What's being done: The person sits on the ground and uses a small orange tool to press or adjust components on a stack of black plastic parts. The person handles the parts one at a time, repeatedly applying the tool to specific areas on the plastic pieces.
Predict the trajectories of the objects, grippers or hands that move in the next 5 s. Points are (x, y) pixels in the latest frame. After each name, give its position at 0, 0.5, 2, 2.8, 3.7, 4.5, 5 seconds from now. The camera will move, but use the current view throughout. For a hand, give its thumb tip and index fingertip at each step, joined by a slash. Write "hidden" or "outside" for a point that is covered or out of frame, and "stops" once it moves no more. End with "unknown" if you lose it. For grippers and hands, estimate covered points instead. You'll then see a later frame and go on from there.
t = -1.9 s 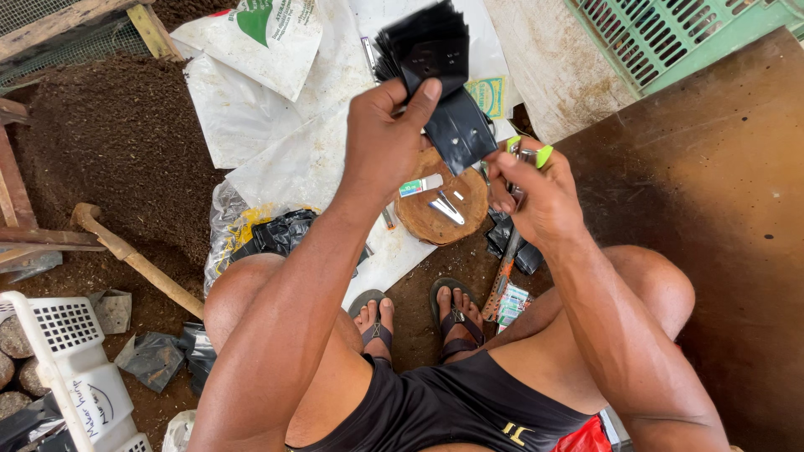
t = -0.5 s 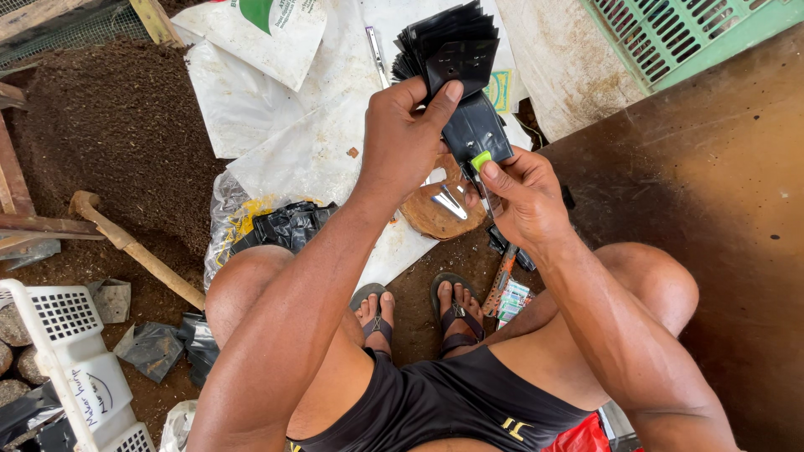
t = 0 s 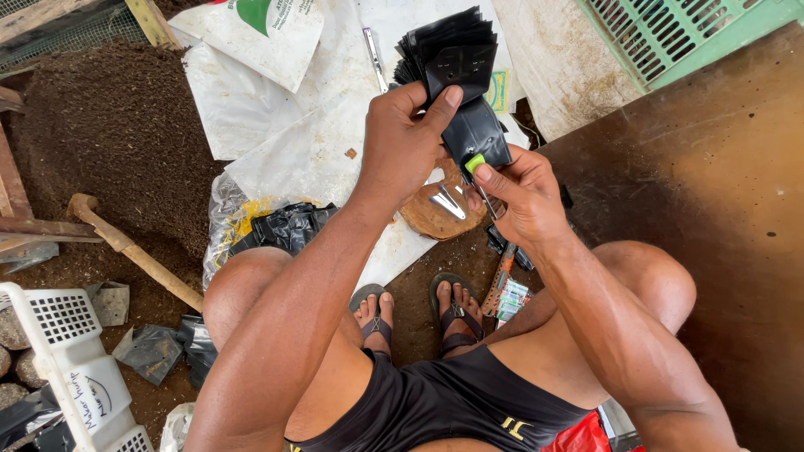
stack of black plastic bags: (455, 75) (457, 75) (414, 45) hidden (411, 49) (413, 54) (415, 57)
small green stapler: (480, 180) (483, 176) (405, 115) stops
left hand: (458, 91)/(464, 98) (461, 90)/(466, 98) outside/(371, 21) unknown
right hand: (482, 170)/(471, 159) (485, 167)/(474, 159) (410, 143)/(416, 132) (356, 172)/(364, 155) (392, 211)/(400, 202) (394, 220)/(405, 210) (391, 197)/(398, 194)

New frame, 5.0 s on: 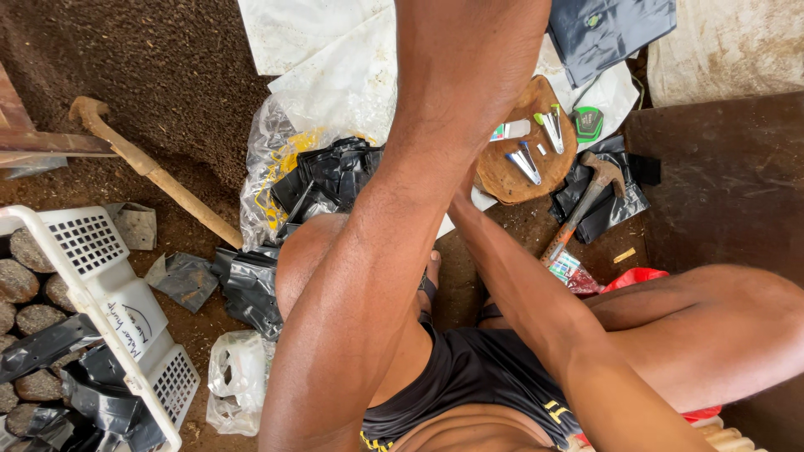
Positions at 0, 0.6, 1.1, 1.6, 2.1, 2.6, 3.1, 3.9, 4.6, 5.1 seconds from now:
stack of black plastic bags: (608, 30) outside (502, 18) (534, 81) (563, 89) (578, 91) (610, 84) (670, 88) (697, 103) (689, 103)
small orange stapler: hidden hidden (465, 175) (572, 209) (583, 207) (593, 208) (595, 197) (622, 216) (632, 222) (627, 226)
left hand: outside outside (493, 7)/(506, 19) (545, 82)/(545, 101) (572, 102)/(565, 121) (590, 102)/(581, 116) (615, 99)/(607, 111) (679, 103)/(656, 111) (702, 119)/(680, 120) (694, 120)/(673, 120)
right hand: (426, 146)/(433, 141) (387, 135)/(398, 125) (459, 185)/(472, 181) (554, 213)/(571, 202) (563, 213)/(583, 202) (574, 209)/(595, 199) (571, 205)/(598, 189) (639, 238)/(640, 169) (642, 246)/(642, 189) (634, 249)/(640, 194)

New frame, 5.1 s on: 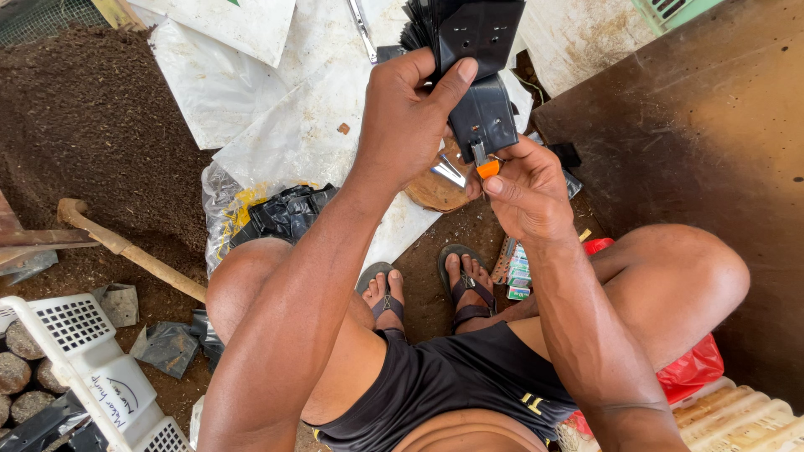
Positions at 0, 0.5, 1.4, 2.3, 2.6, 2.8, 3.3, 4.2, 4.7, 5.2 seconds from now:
stack of black plastic bags: (470, 60) (471, 62) (469, 58) (476, 64) (477, 64) (470, 61) (477, 72) (450, 40) (446, 34) (473, 56)
small orange stapler: (484, 167) (483, 166) (502, 162) (512, 157) (517, 153) (555, 148) (593, 134) (544, 144) (497, 164) (493, 169)
left hand: (471, 69)/(475, 77) (473, 68)/(477, 77) (469, 69)/(474, 72) (477, 72)/(478, 87) (479, 72)/(482, 84) (472, 76)/(477, 82) (478, 93)/(483, 105) (445, 46)/(459, 61) (442, 36)/(447, 70) (473, 62)/(482, 75)
right hand: (490, 181)/(483, 139) (491, 178)/(482, 145) (509, 164)/(493, 143) (521, 156)/(508, 136) (530, 158)/(518, 138) (509, 150)/(515, 142) (526, 126)/(539, 101) (512, 155)/(508, 134) (516, 147)/(484, 138) (506, 153)/(475, 138)

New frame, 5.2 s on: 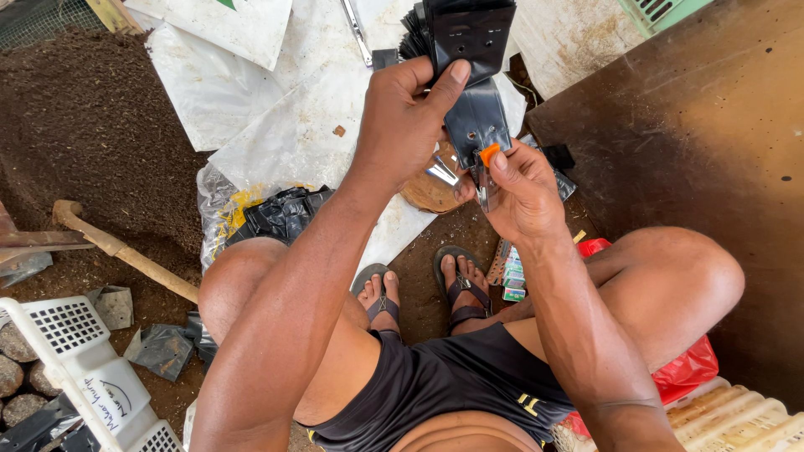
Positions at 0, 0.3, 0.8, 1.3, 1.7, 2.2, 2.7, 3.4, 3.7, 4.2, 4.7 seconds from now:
stack of black plastic bags: (465, 63) (466, 66) (469, 72) (464, 70) (469, 71) (472, 77) (478, 87) (478, 80) (462, 64) (459, 62) (453, 57)
small orange stapler: (486, 171) (484, 169) (481, 169) (504, 165) (512, 162) (528, 154) (581, 145) (571, 148) (540, 151) (493, 165) (491, 168)
left hand: (465, 68)/(474, 81) (468, 72)/(473, 90) (469, 79)/(473, 96) (464, 73)/(472, 90) (466, 78)/(474, 91) (474, 82)/(481, 92) (478, 113)/(480, 115) (481, 99)/(468, 122) (469, 78)/(473, 88) (464, 74)/(468, 86) (459, 67)/(455, 94)
right hand: (498, 156)/(468, 141) (494, 153)/(470, 142) (489, 155)/(472, 144) (518, 150)/(489, 137) (527, 149)/(501, 138) (540, 147)/(513, 145) (528, 139)/(531, 117) (528, 129)/(529, 145) (544, 148)/(516, 136) (514, 155)/(486, 142) (503, 163)/(486, 148)

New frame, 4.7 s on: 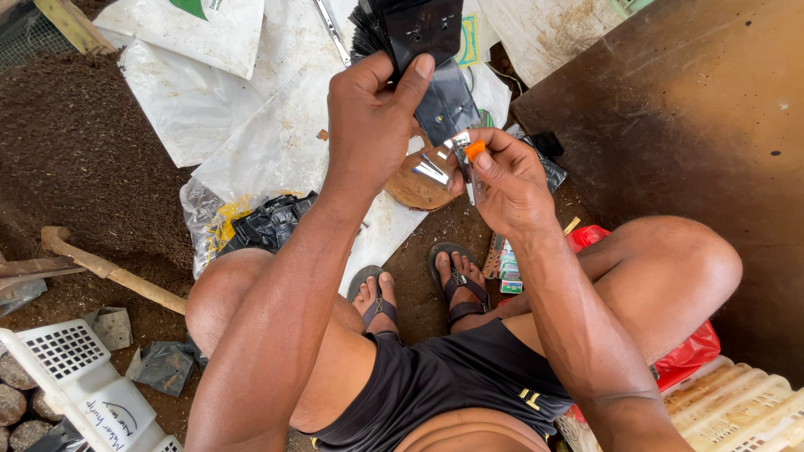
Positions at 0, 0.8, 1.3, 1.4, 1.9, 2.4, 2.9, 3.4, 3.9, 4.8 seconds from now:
stack of black plastic bags: (421, 53) (444, 68) (448, 69) (450, 71) (443, 71) (450, 72) (446, 74) (456, 80) (450, 84) (412, 48)
small orange stapler: (470, 162) (467, 162) (468, 161) (470, 161) (492, 154) (489, 152) (534, 146) (564, 142) (539, 143) (472, 169)
left hand: (427, 63)/(426, 90) (452, 83)/(450, 103) (453, 87)/(454, 102) (455, 86)/(456, 100) (447, 85)/(456, 89) (451, 89)/(456, 95) (451, 87)/(456, 95) (460, 110)/(462, 116) (454, 96)/(456, 112) (414, 58)/(421, 73)
right hand: (481, 156)/(464, 142) (477, 153)/(461, 142) (475, 151)/(465, 142) (474, 152)/(466, 141) (505, 141)/(484, 128) (498, 141)/(486, 137) (494, 142)/(494, 140) (517, 133)/(514, 117) (491, 130)/(497, 144) (485, 153)/(467, 146)

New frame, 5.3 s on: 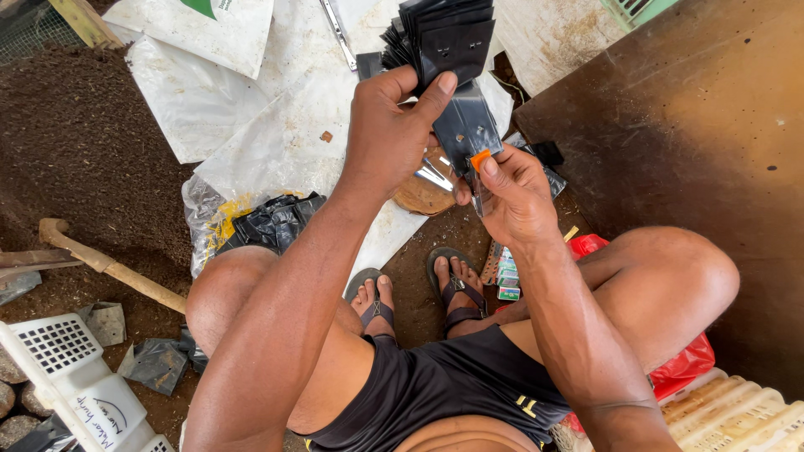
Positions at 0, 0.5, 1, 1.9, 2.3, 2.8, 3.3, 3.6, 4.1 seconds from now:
stack of black plastic bags: (447, 68) (453, 70) (453, 73) (455, 77) (473, 91) (458, 91) (448, 79) (426, 54) (435, 60)
small orange stapler: (479, 175) (477, 175) (493, 172) (520, 157) (571, 154) (544, 153) (534, 157) (489, 163) (472, 173)
left hand: (452, 80)/(453, 96) (455, 82)/(458, 98) (454, 88)/(457, 101) (456, 91)/(457, 110) (476, 131)/(472, 128) (459, 106)/(463, 120) (452, 88)/(459, 98) (427, 59)/(436, 72) (436, 68)/(445, 77)
right hand: (491, 162)/(466, 154) (484, 164)/(467, 156) (505, 158)/(481, 147) (524, 157)/(502, 152) (532, 147)/(523, 126) (500, 144)/(502, 151) (500, 152)/(496, 153) (511, 157)/(476, 136) (487, 162)/(467, 149)

